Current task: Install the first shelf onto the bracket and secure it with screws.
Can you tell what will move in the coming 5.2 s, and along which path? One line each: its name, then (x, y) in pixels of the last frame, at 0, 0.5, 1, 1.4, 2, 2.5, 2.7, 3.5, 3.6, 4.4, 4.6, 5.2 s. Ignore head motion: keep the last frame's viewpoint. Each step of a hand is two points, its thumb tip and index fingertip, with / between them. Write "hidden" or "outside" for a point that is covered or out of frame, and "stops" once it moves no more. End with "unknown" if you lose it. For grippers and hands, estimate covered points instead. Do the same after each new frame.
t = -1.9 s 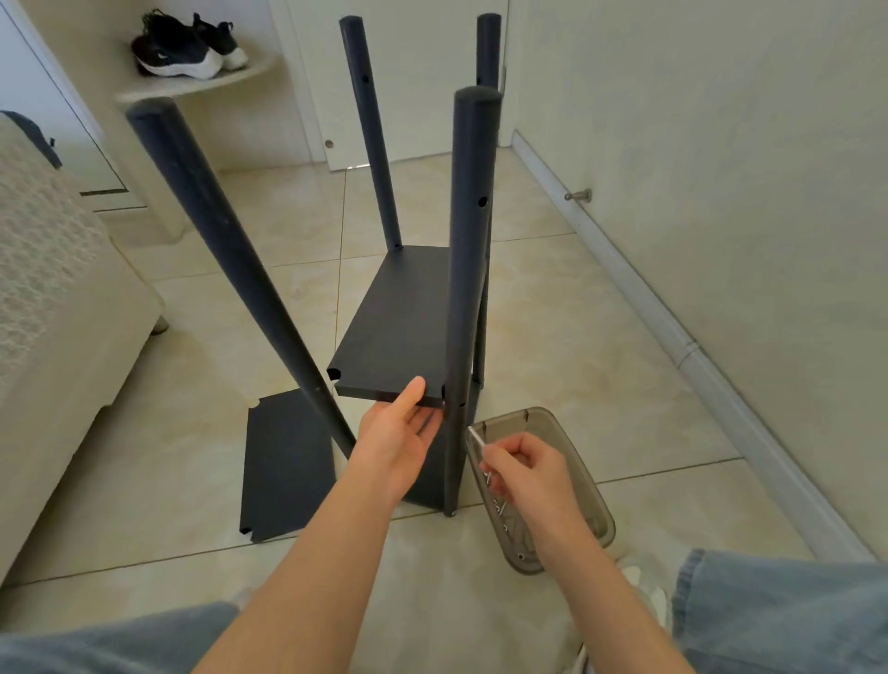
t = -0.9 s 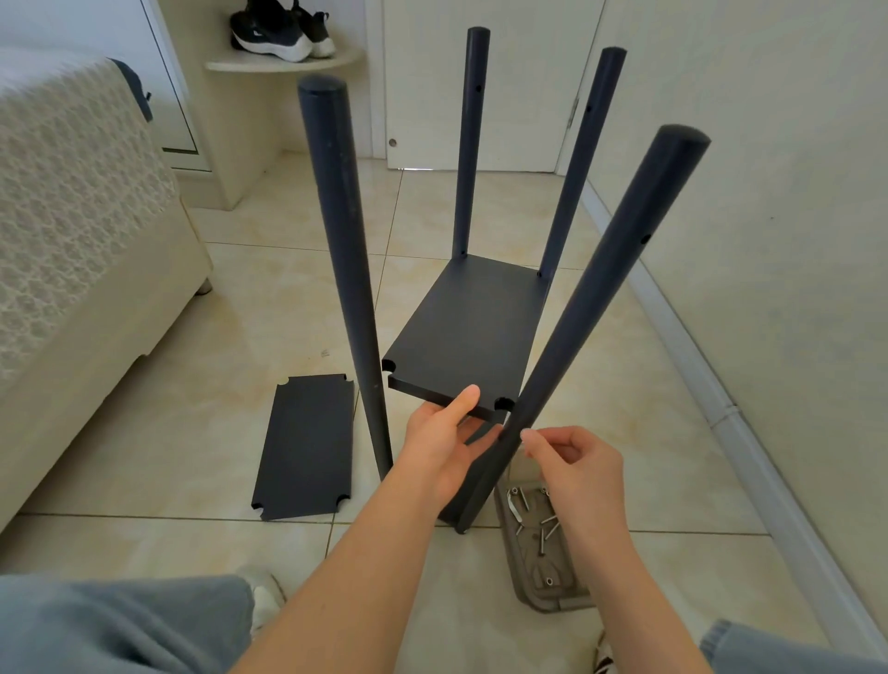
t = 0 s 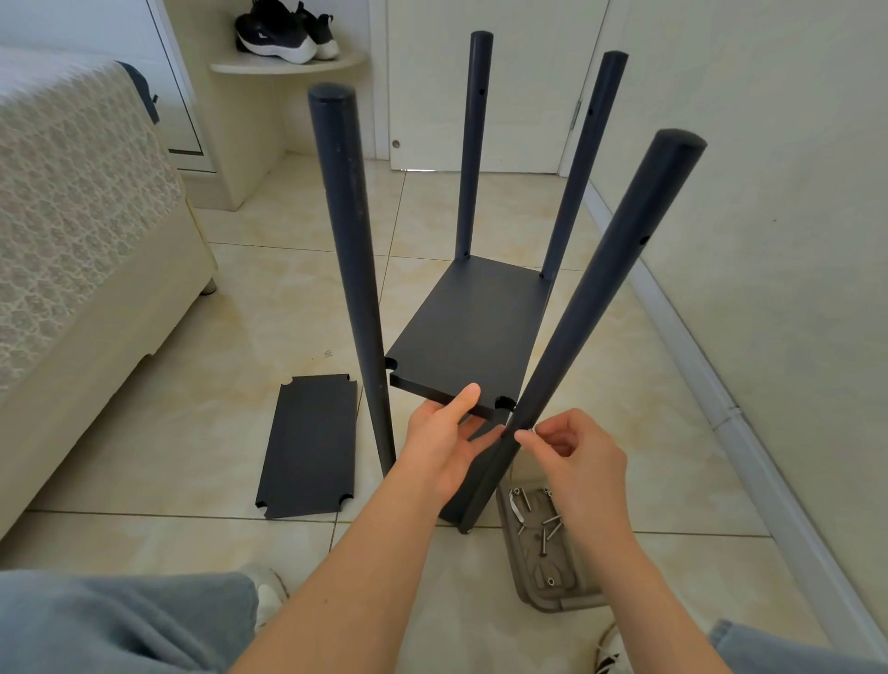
black four-legged rack frame: (548, 364) (550, 364) (538, 364) (544, 359) (539, 360) (534, 361) (533, 359) (518, 355) (518, 354) (522, 349) (521, 348) (518, 340)
black notched shelf panel: (472, 331) (470, 329) (473, 331) (472, 328) (472, 330) (470, 328) (469, 329) (488, 325) stops
left hand: (482, 392)/(477, 383) (481, 388)/(476, 384) (485, 388)/(483, 385) (484, 387)/(480, 383) (484, 387)/(484, 386) (486, 392)/(483, 392) (484, 394)/(483, 390) (482, 386)/(485, 380) (482, 387)/(485, 382) (488, 386)/(461, 374) (495, 387)/(455, 358) (495, 391)/(463, 362)
right hand: (517, 427)/(537, 432) (524, 437)/(528, 396) (517, 426)/(520, 389) (519, 421)/(522, 391) (517, 421)/(513, 391) (507, 414)/(520, 354) (506, 420)/(499, 354) (500, 420)/(515, 348) (498, 420)/(516, 338) (507, 425)/(515, 352) (510, 425)/(515, 352) (582, 450)/(568, 439)

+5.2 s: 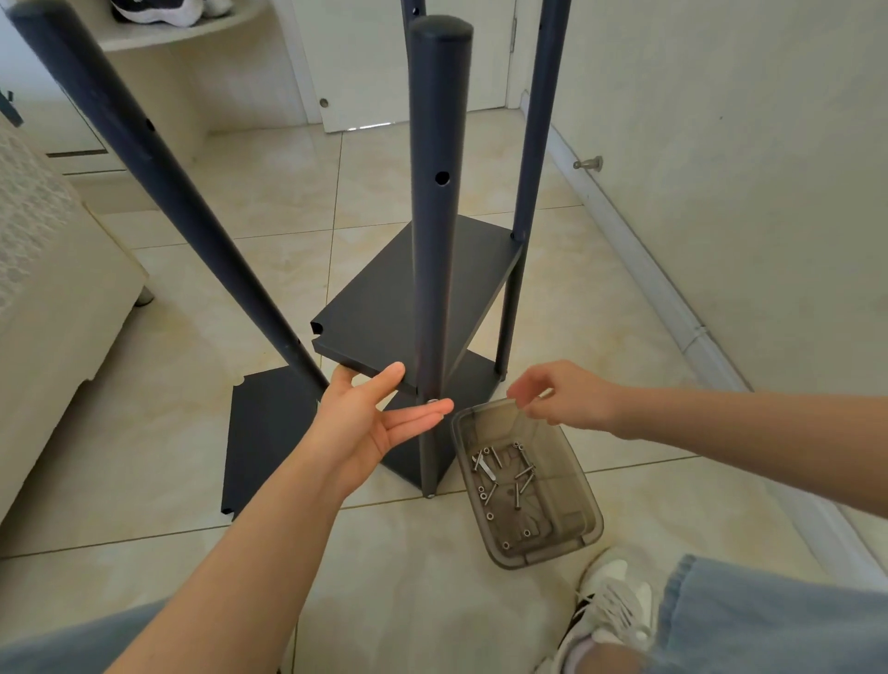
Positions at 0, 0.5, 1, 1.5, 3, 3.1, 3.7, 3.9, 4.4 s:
black four-legged rack frame: (431, 306) (428, 308) (424, 308) (428, 318) (394, 290) (370, 294) (249, 345) (235, 375) (276, 442)
black notched shelf panel: (402, 295) (399, 301) (395, 296) (398, 298) (345, 282) (325, 286) (252, 301) (241, 321) (251, 372)
small metal nut: hidden hidden hidden (497, 463) (422, 294) (403, 285) hidden hidden hidden
left hand: (410, 366)/(380, 339) (410, 369)/(392, 348) (410, 370)/(391, 347) (409, 372)/(386, 348) (375, 340)/(347, 324) (361, 335)/(342, 321) (245, 361)/(261, 352) (225, 388)/(248, 375) (232, 450)/(255, 437)
right hand: (525, 408)/(510, 398) (493, 504)/(492, 501) (502, 511)/(486, 495) (498, 471)/(497, 473) (419, 288)/(416, 294) (400, 281)/(397, 287) (270, 306)/(263, 309) (248, 334)/(240, 339) (236, 399)/(233, 402)

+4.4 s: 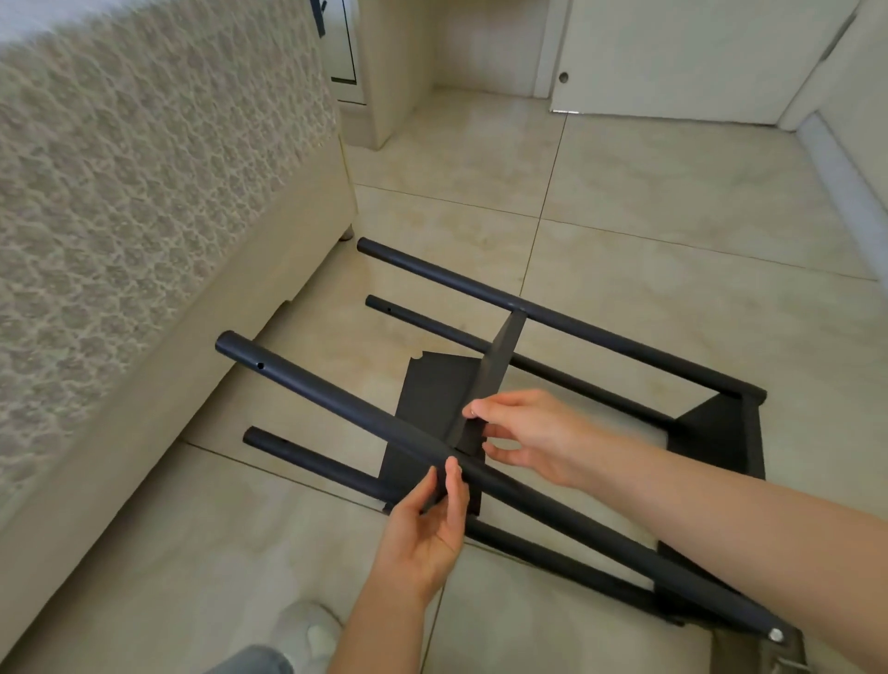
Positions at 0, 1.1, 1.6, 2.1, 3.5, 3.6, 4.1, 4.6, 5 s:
black four-legged rack frame: (493, 479) (489, 501) (496, 501) (497, 502) (489, 505) (486, 506) (482, 536) (474, 544) (475, 539)
black notched shelf panel: (486, 382) (477, 401) (483, 387) (482, 381) (481, 382) (482, 383) (458, 410) (451, 426) (450, 426)
silver screw: hidden (440, 485) (438, 483) hidden hidden hidden (447, 532) (449, 550) (448, 548)
small metal nut: hidden hidden hidden (479, 424) (523, 327) (522, 326) (487, 335) (473, 345) (465, 400)
left hand: (444, 469)/(460, 455) (406, 498)/(406, 506) (455, 494)/(483, 433) (449, 492)/(479, 411) (458, 493)/(489, 428) (459, 498)/(490, 430) (459, 542)/(480, 460) (460, 558)/(473, 472) (459, 551)/(471, 479)
right hand: (464, 410)/(458, 411) (451, 429)/(445, 428) (461, 420)/(449, 423) (481, 417)/(472, 421) (521, 324)/(522, 331) (520, 320)/(521, 327) (484, 328)/(485, 335) (472, 337)/(472, 346) (466, 396)/(462, 400)

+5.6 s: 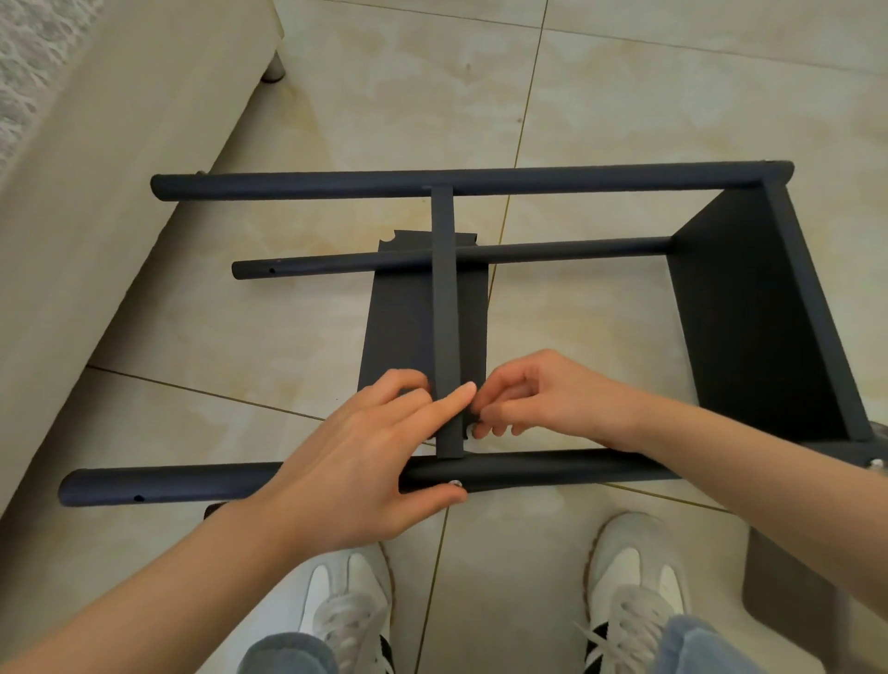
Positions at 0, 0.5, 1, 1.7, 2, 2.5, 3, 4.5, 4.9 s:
right hand: (479, 414)/(467, 413) (472, 414)/(457, 421) (458, 434)/(446, 448) (454, 449)/(448, 460) stops

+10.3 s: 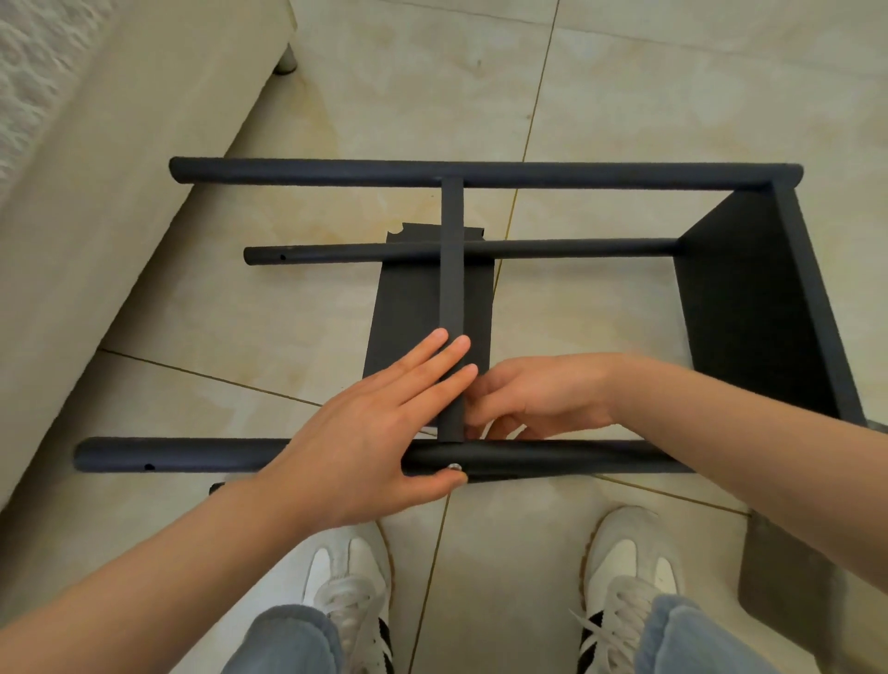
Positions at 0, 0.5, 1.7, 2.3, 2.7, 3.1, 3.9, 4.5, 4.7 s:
black four-legged rack frame: (499, 457) (479, 457) (510, 412) (639, 227) outside hidden hidden outside hidden
black notched shelf panel: (452, 306) (453, 317) (460, 298) (476, 248) outside hidden hidden hidden hidden
silver screw: (455, 467) (452, 470) (463, 413) (586, 175) (786, 0) hidden outside outside outside
left hand: (470, 472)/(481, 357) (390, 454)/(421, 398) (317, 394)/(320, 392) outside unknown
right hand: (460, 426)/(444, 437) (484, 452)/(458, 423) (553, 406)/(544, 393) (723, 256)/(680, 238) (794, 256)/(747, 157) outside outside outside outside

